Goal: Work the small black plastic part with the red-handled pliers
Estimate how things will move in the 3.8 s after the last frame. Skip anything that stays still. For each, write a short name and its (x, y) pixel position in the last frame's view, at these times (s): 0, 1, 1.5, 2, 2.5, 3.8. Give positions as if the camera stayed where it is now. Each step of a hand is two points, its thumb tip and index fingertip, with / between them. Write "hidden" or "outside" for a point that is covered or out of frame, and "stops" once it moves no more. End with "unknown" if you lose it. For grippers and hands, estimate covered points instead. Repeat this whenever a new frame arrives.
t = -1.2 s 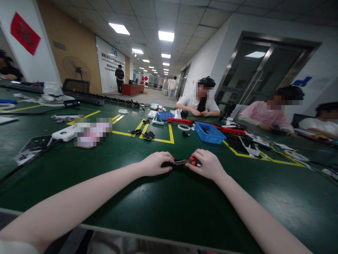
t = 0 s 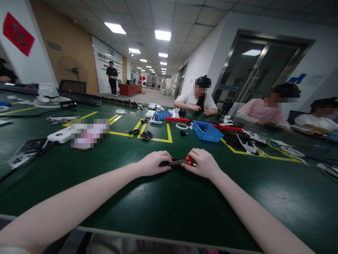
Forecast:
right hand: (182, 164)/(189, 160) (182, 163)/(189, 160) (185, 160)/(190, 158) (187, 158)/(189, 158) (185, 157)/(188, 159) (189, 156)/(190, 158)

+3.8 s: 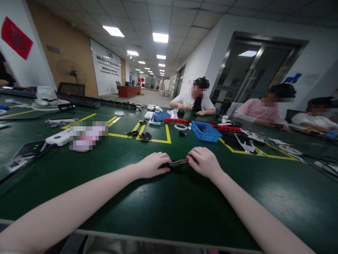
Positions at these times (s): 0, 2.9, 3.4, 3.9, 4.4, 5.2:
left hand: (169, 170)/(171, 166) (167, 166)/(167, 162) (165, 162)/(167, 163) (167, 164)/(168, 164) (167, 163)/(167, 164) (168, 168)/(167, 163)
right hand: (187, 156)/(189, 158) (190, 154)/(189, 140) (188, 166)/(187, 153) (196, 162)/(193, 151) (191, 163)/(189, 153) (190, 164)/(187, 152)

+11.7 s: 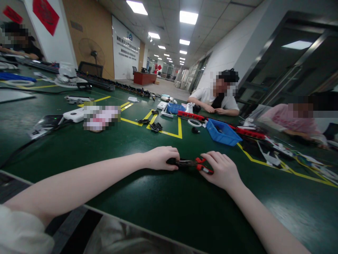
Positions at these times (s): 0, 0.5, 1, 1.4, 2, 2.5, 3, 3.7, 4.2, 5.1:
red-handled pliers: (198, 164) (197, 166) (205, 158) (206, 162) (208, 162) (201, 168) (201, 166) (202, 167) stops
left hand: (177, 169)/(177, 163) (177, 169)/(179, 165) (177, 168)/(182, 168) (180, 167)/(182, 168) (178, 168)/(183, 165) stops
right hand: (202, 166)/(202, 156) (201, 168)/(200, 158) (208, 161)/(206, 148) (210, 164)/(207, 151) (211, 164)/(210, 148) (204, 168)/(203, 155) (204, 167)/(203, 155) (205, 168)/(204, 157) (204, 168)/(202, 156) (204, 172)/(202, 161)

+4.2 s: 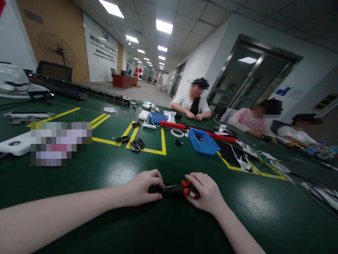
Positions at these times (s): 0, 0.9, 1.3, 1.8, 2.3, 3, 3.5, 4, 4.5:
right hand: (189, 189)/(186, 176) (189, 193)/(187, 180) (188, 195)/(186, 181) (190, 193)/(188, 181) (192, 191)/(189, 178) (183, 196)/(186, 181) stops

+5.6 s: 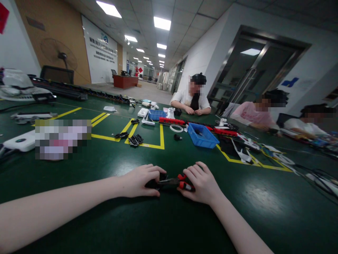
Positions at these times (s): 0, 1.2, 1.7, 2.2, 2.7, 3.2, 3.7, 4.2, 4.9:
left hand: (158, 197)/(156, 186) (158, 196)/(156, 186) (157, 194)/(157, 186) (156, 189)/(160, 184) (157, 189)/(160, 184) (157, 189)/(160, 184) (158, 189)/(160, 184) (158, 189)/(160, 184) (158, 185)/(161, 179)

